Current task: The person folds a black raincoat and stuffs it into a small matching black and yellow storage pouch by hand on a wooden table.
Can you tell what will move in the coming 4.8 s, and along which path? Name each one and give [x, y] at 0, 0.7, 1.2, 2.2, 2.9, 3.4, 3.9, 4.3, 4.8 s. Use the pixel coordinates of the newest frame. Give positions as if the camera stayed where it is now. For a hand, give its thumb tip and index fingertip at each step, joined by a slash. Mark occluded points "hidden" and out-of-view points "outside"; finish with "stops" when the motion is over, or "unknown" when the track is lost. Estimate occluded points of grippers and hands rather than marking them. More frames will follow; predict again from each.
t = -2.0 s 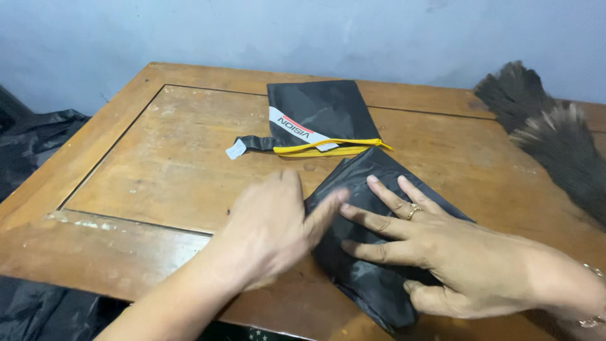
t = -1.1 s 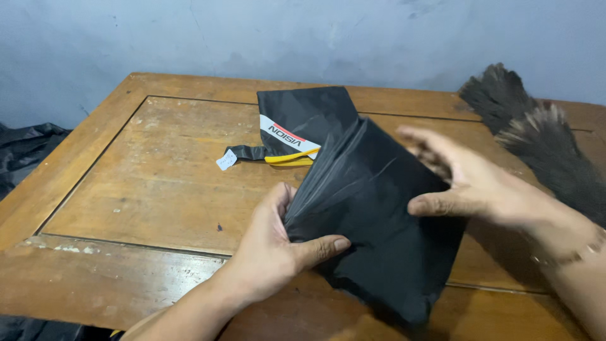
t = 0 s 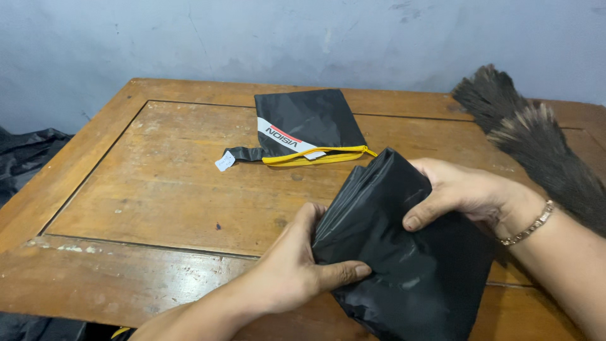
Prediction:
black raincoat: [405, 248] [402, 256] [402, 253] [385, 267] [372, 263] [379, 236] [380, 226] [400, 228] [408, 206]
black pouch with yellow zipper: [309, 125] [312, 122] [306, 115] [299, 146] [285, 140] [336, 119] [343, 112] [343, 108] [333, 126]
left hand: [366, 272]/[339, 232] [311, 170]/[302, 151] [306, 154]/[301, 151] [327, 183]/[339, 178] [315, 224]/[356, 196] [311, 179]/[291, 185] [330, 160]/[321, 172] [391, 209]/[353, 185] [378, 209]/[336, 180]
right hand: [409, 233]/[383, 207] [390, 238]/[377, 210] [383, 242]/[362, 202] [373, 253]/[382, 177] [368, 238]/[358, 177] [386, 201]/[394, 150] [389, 189]/[400, 142] [392, 188]/[400, 154] [362, 302]/[381, 216]

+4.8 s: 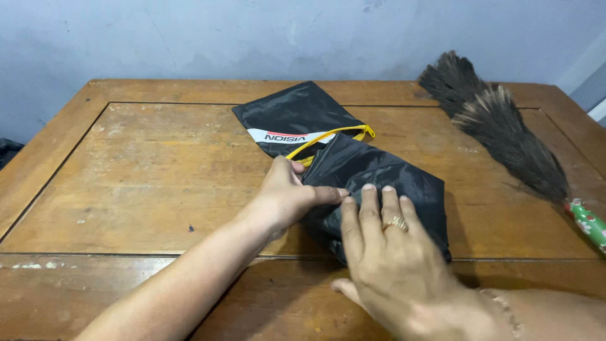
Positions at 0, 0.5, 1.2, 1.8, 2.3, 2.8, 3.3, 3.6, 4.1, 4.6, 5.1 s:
black raincoat: [377, 194] [375, 174] [374, 165] [363, 163] [374, 165] [373, 163] [382, 165] [386, 164] [390, 164] [379, 157] [376, 148]
black pouch with yellow zipper: [297, 120] [287, 116] [286, 113] [273, 122] [246, 151] [237, 140] [239, 161] [244, 158] [243, 164] [254, 151] [265, 139]
left hand: [347, 199]/[307, 174] [317, 159]/[330, 165] [302, 173]/[272, 147] [284, 167]/[292, 154] [290, 177]/[290, 176] [276, 181]/[282, 179] [304, 172]/[304, 179] [317, 177]/[319, 174] [322, 194]/[328, 177] [315, 202]/[337, 189] [329, 199]/[347, 193]
right hand: [340, 292]/[350, 206] [367, 209]/[352, 187] [365, 192]/[338, 175] [358, 188]/[325, 172] [375, 199]/[322, 183] [356, 197]/[312, 193] [389, 198]/[321, 183] [399, 199]/[330, 174] [405, 205]/[332, 171] [367, 190]/[337, 176] [371, 181]/[344, 171]

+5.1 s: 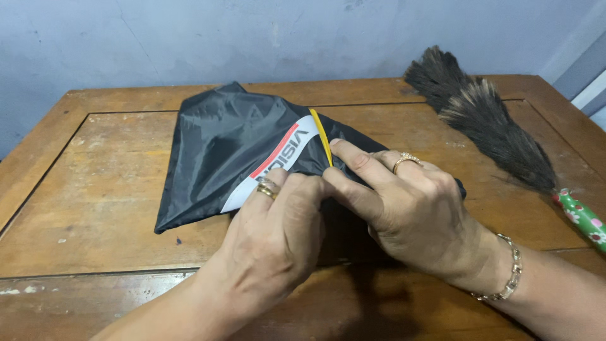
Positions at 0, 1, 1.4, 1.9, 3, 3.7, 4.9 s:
black raincoat: [360, 152] [369, 149] [361, 157] [387, 185] [394, 195] [408, 202] [396, 181]
black pouch with yellow zipper: [241, 150] [260, 130] [256, 121] [236, 38] [252, 86] [337, 27] [306, 12]
left hand: [313, 208]/[332, 201] [345, 211]/[338, 209] [352, 213]/[353, 195] [327, 181]/[279, 135] [296, 176]/[286, 175] [274, 144]/[255, 105] [269, 143]/[253, 145]
right hand: [357, 186]/[329, 177] [375, 170]/[343, 166] [381, 166]/[346, 157] [418, 158]/[392, 119] [410, 147]/[395, 119] [467, 136]/[464, 70] [413, 132]/[422, 63]

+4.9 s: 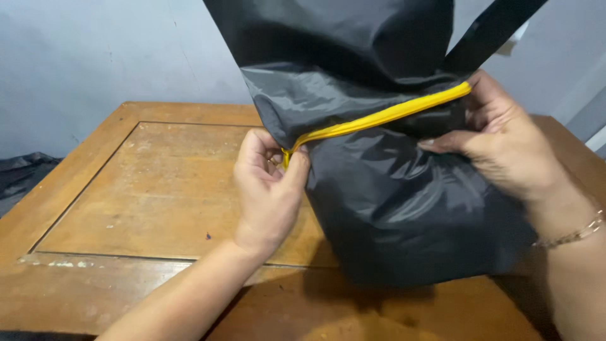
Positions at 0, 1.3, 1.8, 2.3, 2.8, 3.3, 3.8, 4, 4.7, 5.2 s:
black raincoat: [407, 194] [434, 192] [425, 189] [393, 186] [365, 197] [364, 192] [357, 189] [357, 189] [358, 183] [364, 176]
black pouch with yellow zipper: [341, 52] [346, 60] [332, 56] [316, 79] [288, 102] [282, 114] [277, 101] [274, 99] [272, 111] [272, 109]
left hand: [301, 153]/[288, 153] [319, 171]/[311, 169] [315, 169]/[313, 177] [395, 210]/[376, 151] [350, 195]/[349, 173] [344, 177]/[346, 172] [335, 176]/[340, 158] [338, 178]/[343, 174] [345, 177]/[343, 179] [339, 180]/[334, 186]
right hand: [424, 152]/[433, 96] [446, 150]/[447, 94] [429, 143]/[445, 105] [433, 173]/[392, 131] [369, 189]/[358, 162] [390, 187]/[363, 157] [376, 168]/[354, 154] [370, 167]/[355, 158] [359, 168]/[351, 159] [347, 163]/[347, 159]

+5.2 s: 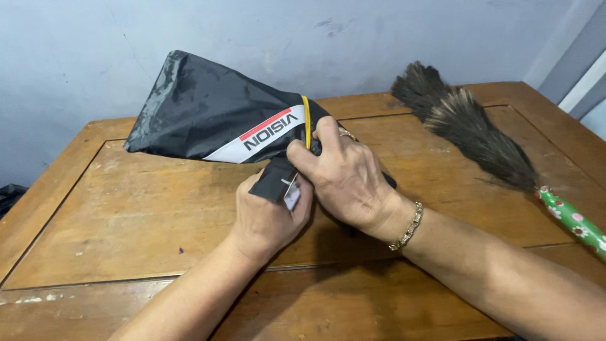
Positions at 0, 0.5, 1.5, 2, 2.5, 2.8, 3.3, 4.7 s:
black raincoat: [327, 170] [330, 167] [313, 171] [314, 182] [306, 195] [309, 193] [325, 200] [315, 216]
black pouch with yellow zipper: [220, 114] [236, 116] [286, 75] [306, 69] [310, 96] [308, 81] [319, 107] [241, 158]
left hand: [301, 179]/[297, 185] [316, 190]/[312, 202] [292, 162]/[284, 151] [286, 178]/[281, 138] [273, 190]/[261, 156] [272, 188]/[253, 156] [299, 189]/[260, 186] [279, 192]/[280, 184]
right hand: [309, 160]/[307, 155] [317, 152]/[316, 151] [368, 115]/[369, 113] [357, 147]/[346, 115] [349, 172]/[335, 138] [353, 179]/[353, 133] [357, 179]/[356, 141] [398, 156]/[385, 107]

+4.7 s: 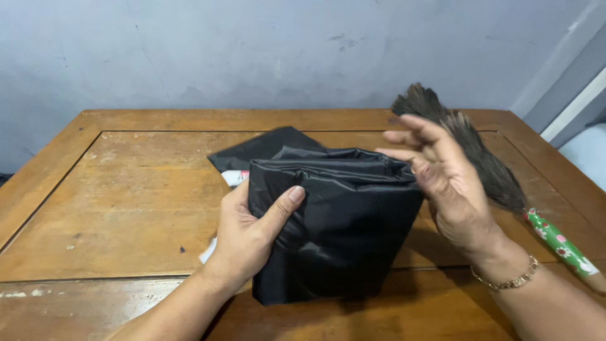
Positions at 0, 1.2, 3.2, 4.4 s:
black raincoat: [331, 223] [368, 253] [273, 266] [299, 258]
left hand: [298, 197]/[298, 188] [289, 338]/[261, 293] [90, 269]/[103, 263] [278, 260]/[280, 220]
right hand: [423, 170]/[404, 123] [484, 216]/[478, 175] [386, 267]/[384, 215] [300, 298]/[301, 235]

